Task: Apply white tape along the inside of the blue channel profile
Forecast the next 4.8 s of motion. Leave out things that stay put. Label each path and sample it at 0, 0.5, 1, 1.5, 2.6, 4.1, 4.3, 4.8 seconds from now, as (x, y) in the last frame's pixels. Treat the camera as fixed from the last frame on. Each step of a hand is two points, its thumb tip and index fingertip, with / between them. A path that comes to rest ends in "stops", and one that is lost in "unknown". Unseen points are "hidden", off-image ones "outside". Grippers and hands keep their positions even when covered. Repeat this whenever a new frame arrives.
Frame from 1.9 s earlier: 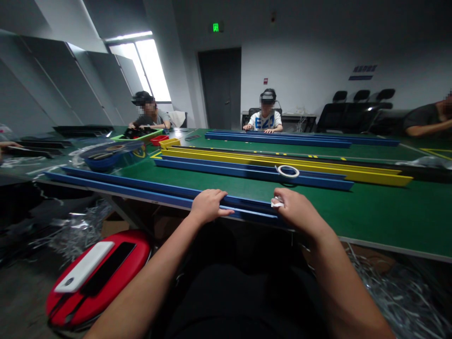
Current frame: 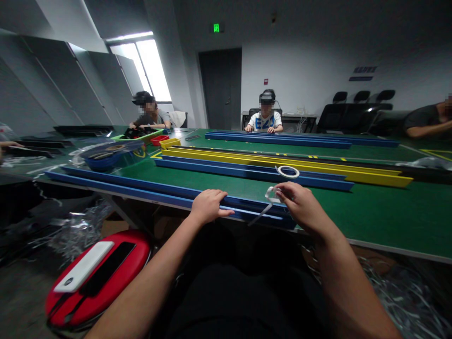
crumpled white tape backing strip: (272, 199) (271, 208) (275, 205) (275, 209) (273, 216) (421, 284) hidden hidden
right hand: (278, 193)/(273, 192) (275, 197)/(275, 198) (280, 190)/(278, 192) (278, 194)/(275, 197) (274, 204)/(273, 204) (341, 184)/(329, 196) (329, 174)/(320, 188) (255, 206)/(257, 201)

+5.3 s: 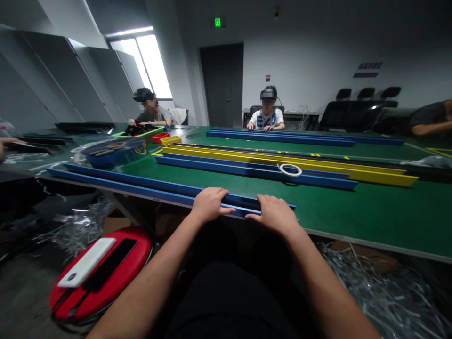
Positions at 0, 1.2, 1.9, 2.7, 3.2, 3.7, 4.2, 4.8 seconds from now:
long blue channel profile: (173, 192) (179, 193) (198, 193) (201, 194) (211, 196) (221, 198) (245, 203) (247, 200)
left hand: (235, 210)/(230, 193) (214, 211)/(208, 190) (232, 208)/(226, 191) (203, 199)/(200, 185) (205, 199)/(200, 185) (212, 201)/(206, 187) (277, 213)/(259, 200) (258, 209)/(251, 190)
right hand: (248, 215)/(258, 202) (258, 221)/(264, 200) (282, 220)/(288, 203) (309, 218)/(309, 204) (216, 201)/(230, 194) (218, 202)/(232, 195) (288, 215)/(290, 201) (265, 203)/(268, 190)

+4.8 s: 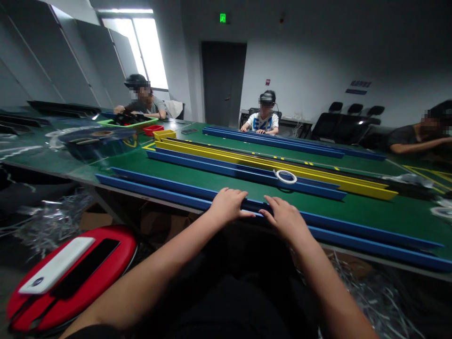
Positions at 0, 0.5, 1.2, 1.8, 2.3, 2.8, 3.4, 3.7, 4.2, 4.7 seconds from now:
long blue channel profile: (244, 206) (246, 209) (250, 210) (249, 212) (246, 210) (247, 209) (268, 216) (275, 218) (278, 218) (280, 218)
left hand: (255, 216)/(247, 196) (236, 210)/(226, 196) (235, 209)/(225, 196) (235, 209)/(225, 196) (234, 214)/(227, 195) (234, 214)/(227, 196) (290, 225)/(271, 208) (301, 228)/(283, 210) (223, 208)/(219, 189) (214, 205)/(209, 189)
right hand: (262, 211)/(265, 197) (238, 206)/(251, 205) (239, 204)/(251, 205) (240, 205)/(252, 206) (240, 204)/(252, 205) (240, 205)/(251, 205) (292, 216)/(297, 212) (302, 216)/(308, 214) (238, 208)/(247, 202) (227, 207)/(242, 200)

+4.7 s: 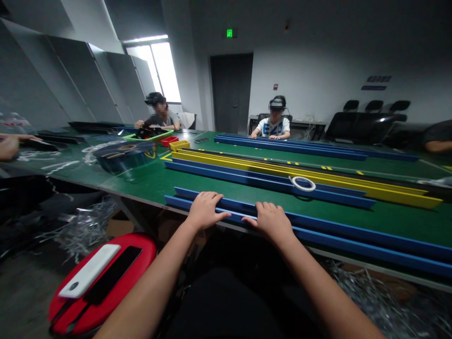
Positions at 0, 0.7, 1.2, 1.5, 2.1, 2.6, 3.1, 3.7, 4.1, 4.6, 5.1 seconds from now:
long blue channel profile: (302, 229) (353, 240) (357, 243) (356, 244) (343, 238) (338, 237) (326, 231) stops
white tape roll: (304, 184) (304, 184) (304, 184) (304, 184) (301, 179) (269, 200) (265, 206) (266, 204) (266, 204) (271, 206) (277, 207)
left hand: (231, 215)/(225, 198) (314, 237)/(289, 217) (263, 222)/(253, 203) (260, 221)/(250, 205) (261, 221)/(249, 206) (275, 224)/(262, 209) (250, 206)/(251, 205) (249, 209)/(250, 207) (245, 205)/(245, 206) (244, 205)/(241, 207) (242, 210)/(240, 212)
right hand: (245, 217)/(260, 210) (332, 238)/(332, 220) (323, 219)/(323, 217) (303, 196)/(303, 190) (302, 184)/(295, 177) (276, 204)/(268, 200) (277, 211)/(270, 208) (272, 216)/(264, 212) (271, 216)/(264, 211) (272, 212)/(266, 206) (269, 216)/(269, 214)

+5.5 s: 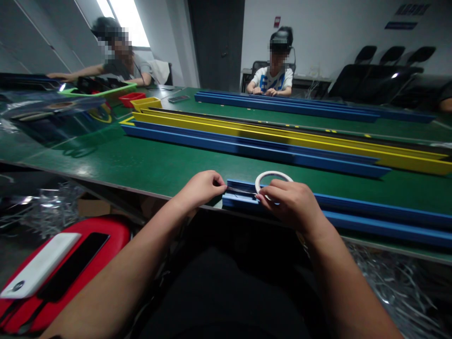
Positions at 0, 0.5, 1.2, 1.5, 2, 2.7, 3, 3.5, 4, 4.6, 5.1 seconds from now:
long blue channel profile: (335, 213) (335, 213) (335, 213) (335, 213) (335, 213) (335, 213) (335, 213) (335, 213) (335, 214) (322, 208) (320, 209)
white tape roll: (274, 186) (273, 185) (273, 185) (274, 185) (285, 185) (293, 184) (292, 185) (292, 181) (290, 180) (289, 183) (288, 187)
left hand: (226, 188)/(224, 189) (225, 187)/(223, 190) (225, 188)/(223, 191) (225, 188)/(223, 190) (225, 187)/(221, 188) (223, 187)/(221, 188) (224, 188)/(221, 188) (224, 188)/(221, 188) (225, 188)/(228, 179) stops
right hand: (262, 197)/(263, 196) (262, 196)/(262, 195) (262, 195)/(263, 195) (263, 196)/(263, 195) (276, 202)/(259, 197) (280, 225)/(263, 195) (276, 218)/(264, 195) (269, 217)/(267, 197) (269, 215)/(267, 198) (271, 212)/(266, 194) (276, 216)/(265, 195)

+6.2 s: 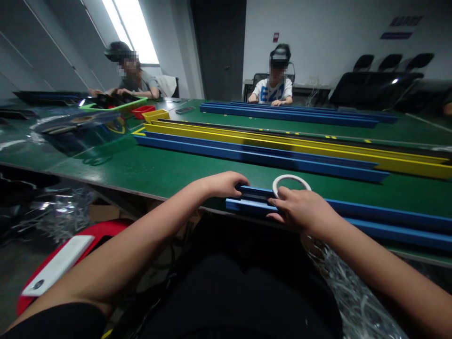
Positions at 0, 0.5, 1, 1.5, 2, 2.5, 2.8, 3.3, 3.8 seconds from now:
long blue channel profile: (338, 218) (349, 222) (354, 226) (354, 224) (360, 227) (372, 232) (377, 227) (387, 231) (343, 228)
white tape roll: (292, 188) (292, 189) (300, 186) (331, 192) (329, 190) (326, 189) (326, 189) (322, 191) (262, 186)
left hand: (239, 194)/(249, 189) (253, 196)/(258, 193) (254, 196)/(258, 192) (254, 197)/(258, 191) (255, 197)/(258, 192) (263, 200)/(267, 193) (279, 202)/(279, 198) (275, 201)/(274, 198) (217, 192)/(217, 191)
right hand: (272, 214)/(271, 202) (273, 215)/(272, 204) (284, 217)/(274, 202) (308, 224)/(292, 202) (305, 224)/(294, 203) (306, 224)/(298, 206) (307, 225)/(302, 208) (303, 225)/(296, 206) (244, 211)/(233, 197)

